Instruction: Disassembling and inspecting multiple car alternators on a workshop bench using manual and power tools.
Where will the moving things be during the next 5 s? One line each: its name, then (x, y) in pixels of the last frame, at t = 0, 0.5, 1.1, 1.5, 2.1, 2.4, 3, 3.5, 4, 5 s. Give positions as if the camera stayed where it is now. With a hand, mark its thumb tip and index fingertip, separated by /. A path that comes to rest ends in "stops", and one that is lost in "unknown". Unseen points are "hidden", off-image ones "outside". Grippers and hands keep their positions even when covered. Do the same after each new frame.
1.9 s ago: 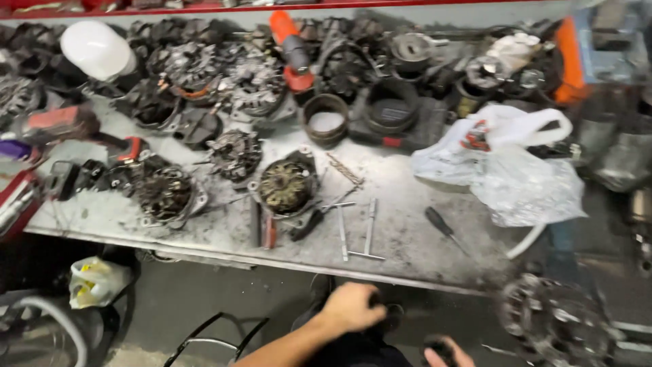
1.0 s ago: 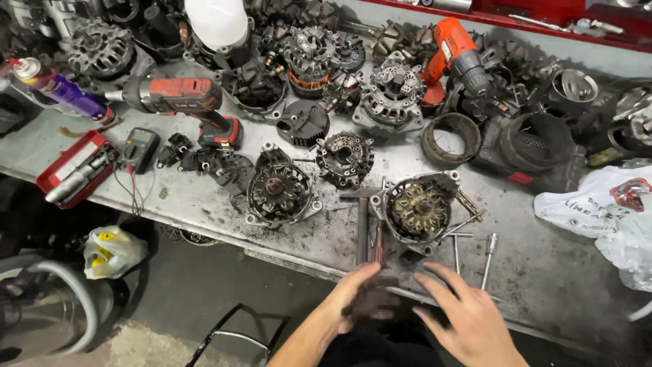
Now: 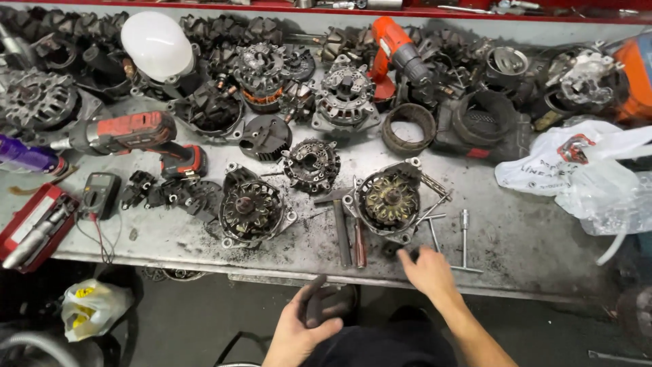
hammer with dark handle: (340, 224) (340, 224) (340, 224) (341, 213) (331, 211) (459, 283) outside outside outside outside
long flat screwdriver with black handle: (405, 236) (427, 254) (367, 266) (286, 275) (299, 280) (337, 260) outside outside outside outside
shorter screwdriver with black handle: (314, 311) (328, 299) (324, 290) (268, 309) (276, 314) (301, 307) outside outside outside outside
left hand: (337, 326)/(325, 279) (345, 284)/(340, 266) (355, 303)/(346, 287) (294, 302)/(288, 305) (304, 309)/(295, 308) (336, 308)/(318, 313) outside outside outside outside
right hand: (402, 252)/(424, 253) (421, 263)/(417, 277) (347, 332)/(342, 305) (349, 249)/(350, 232) (334, 239)/(345, 226) (444, 336)/(442, 289) outside outside outside outside

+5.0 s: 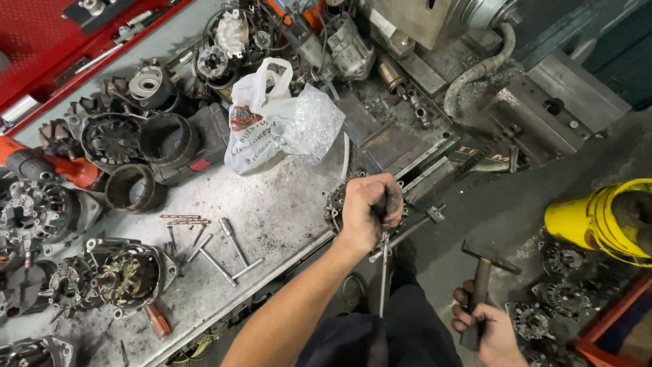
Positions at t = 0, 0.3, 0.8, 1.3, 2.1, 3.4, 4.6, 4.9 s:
hammer with dark handle: (480, 285) (484, 289) (499, 247) (502, 240) (507, 224) (555, 248) (509, 282) (496, 285)
shorter screwdriver with black handle: (380, 207) (393, 208) (414, 211) (417, 213) (410, 207) (396, 216) (389, 213) (382, 191)
left hand: (381, 189)/(391, 209) (395, 190)/(405, 211) (446, 228)/(415, 238) (442, 226)/(428, 239) (435, 215)/(411, 231) (411, 200)/(396, 223) (413, 215)/(388, 220) (411, 186)/(399, 206)
right hand: (475, 319)/(468, 284) (477, 321)/(472, 290) (491, 271)/(486, 254) (494, 276)/(502, 305) (507, 265)/(522, 297) (561, 271)/(542, 280) (507, 281)/(495, 298) (500, 284)/(489, 301)

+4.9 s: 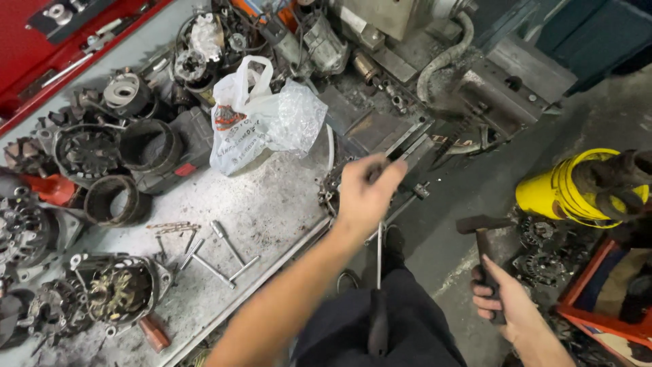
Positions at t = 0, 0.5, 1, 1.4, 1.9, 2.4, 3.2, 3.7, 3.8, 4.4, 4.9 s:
hammer with dark handle: (486, 257) (482, 261) (451, 255) (406, 255) (423, 259) (434, 239) (442, 220) (445, 212) (447, 212) (482, 181) (475, 178)
long flat screwdriver with black handle: (379, 285) (379, 285) (379, 285) (379, 285) (389, 288) (412, 276) (442, 260) (463, 260) (461, 260) (440, 255) (455, 258)
shorter screwdriver with black handle: (373, 175) (365, 195) (377, 191) (316, 178) (367, 252) (375, 250) (394, 234) (436, 282) (442, 281) hidden hidden
left hand: (400, 168)/(390, 189) (386, 185)/(386, 208) (403, 187)/(388, 210) (345, 154)/(358, 184) (383, 251)/(378, 256) (391, 241)/(400, 252) (408, 225)/(411, 230) (471, 287)/(457, 290) (480, 293)/(455, 291) (464, 291)/(438, 284) (476, 296)/(460, 288)
right hand: (488, 259)/(480, 276) (480, 265)/(477, 284) (434, 278)/(436, 283) (387, 277)/(380, 261) (397, 284)/(394, 269) (419, 268)/(415, 260) (429, 249)/(422, 236) (430, 242)/(429, 245) (430, 243)/(431, 242) (472, 207)/(467, 205) (474, 202)/(469, 204)

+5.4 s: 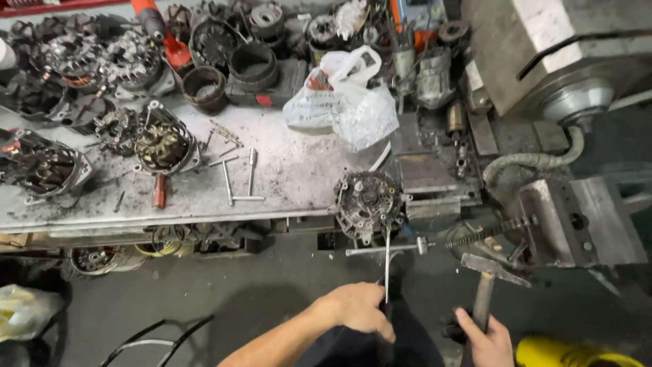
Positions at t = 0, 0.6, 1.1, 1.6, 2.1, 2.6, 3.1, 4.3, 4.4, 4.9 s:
hammer with dark handle: (483, 298) (475, 283) (463, 298) (462, 303) (463, 303) (467, 295) (456, 301) (501, 210) (500, 202) (475, 211)
long flat screwdriver with black handle: (386, 296) (384, 295) (386, 298) (403, 295) (382, 296) (377, 298) stops
shorter screwdriver with black handle: hidden hidden (336, 309) (348, 281) (363, 246) (381, 204) (398, 220) (411, 196) (409, 197) (411, 205)
left hand: (386, 339)/(379, 325) (386, 333)/(388, 329) (391, 324)/(373, 313) (415, 312)/(415, 315) (377, 325)/(360, 314) (385, 182)/(381, 207) (411, 206)/(390, 229) (436, 204)/(416, 219) (434, 205)/(413, 219) (434, 218)/(441, 210)
right hand: (463, 317)/(458, 319) (456, 298)/(452, 304) (446, 314)/(441, 315) (445, 318)/(442, 319) (448, 320)/(444, 320) (457, 311)/(451, 304) (445, 313)/(443, 319) (483, 243)/(494, 265) (483, 236)/(493, 262) (478, 245)/(503, 279)

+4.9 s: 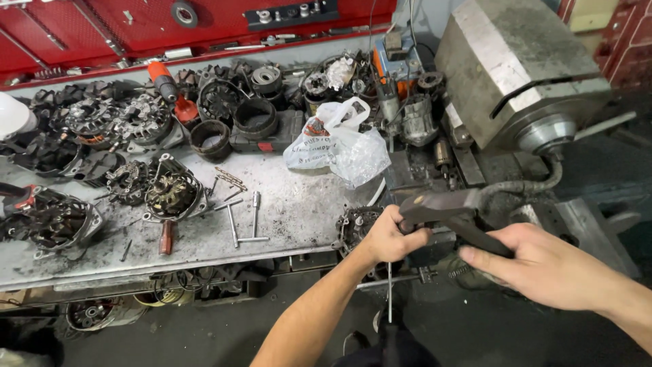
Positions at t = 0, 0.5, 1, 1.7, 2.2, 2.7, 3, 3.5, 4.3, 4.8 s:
hammer with dark handle: (464, 226) (475, 215) (452, 220) (464, 210) (476, 214) (442, 238) (445, 233) (501, 220) (495, 228) (548, 252)
shorter screwdriver with black handle: (405, 226) (404, 229) (401, 227) (400, 224) (402, 226) (401, 227) (401, 228) (409, 232) (393, 214) (395, 222)
left hand: (428, 236)/(434, 228) (425, 238)/(406, 249) (423, 238)/(408, 245) (422, 235)/(406, 246) (424, 234)/(403, 245) (424, 240)/(425, 240) (424, 236)/(435, 221) (412, 225)/(415, 245) (410, 224)/(410, 224) (401, 197)/(398, 224)
right hand: (470, 257)/(498, 287) (470, 246)/(494, 280) (458, 256)/(477, 286) (466, 249)/(492, 283) (462, 242)/(484, 277) (458, 273)/(477, 298) (450, 265)/(475, 291) (507, 259)/(522, 285) (501, 259)/(499, 278) (568, 264)/(540, 285)

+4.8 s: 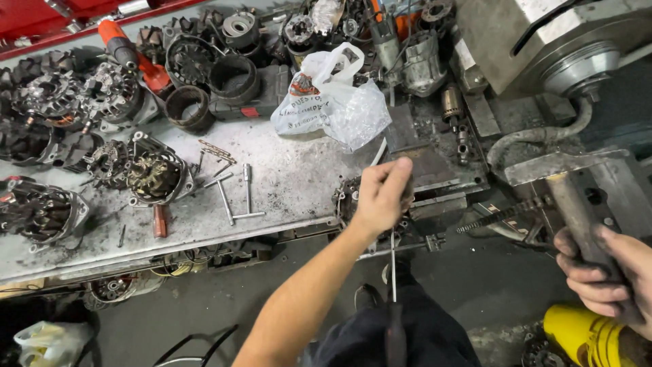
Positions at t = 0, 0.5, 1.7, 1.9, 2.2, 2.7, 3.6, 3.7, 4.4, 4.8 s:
hammer with dark handle: (576, 214) (551, 217) (503, 261) (448, 260) (428, 242) (447, 218) (422, 207) (422, 206) (405, 203) (419, 197)
long flat screwdriver with black handle: (394, 298) (394, 298) (394, 298) (394, 298) (402, 297) (452, 295) (469, 276) (469, 276) (464, 275) (465, 270)
shorter screwdriver with black handle: (403, 194) (381, 182) (388, 187) (345, 217) (393, 299) hidden hidden hidden hidden hidden
left hand: (410, 164)/(407, 195) (392, 158)/(401, 174) (417, 189)/(417, 189) (369, 216)/(361, 242) (409, 314)/(395, 316) (482, 327)/(468, 324) (505, 291)/(499, 295) (504, 291)/(499, 299) (489, 289)/(489, 294) (500, 288)/(492, 297)
right hand: (598, 227)/(563, 249) (575, 228)/(538, 250) (488, 283)/(485, 291) (437, 282)/(428, 276) (411, 263)/(404, 260) (429, 244)/(433, 250) (420, 238)/(421, 241) (420, 238)/(418, 238) (407, 232)/(408, 229) (414, 228)/(420, 229)

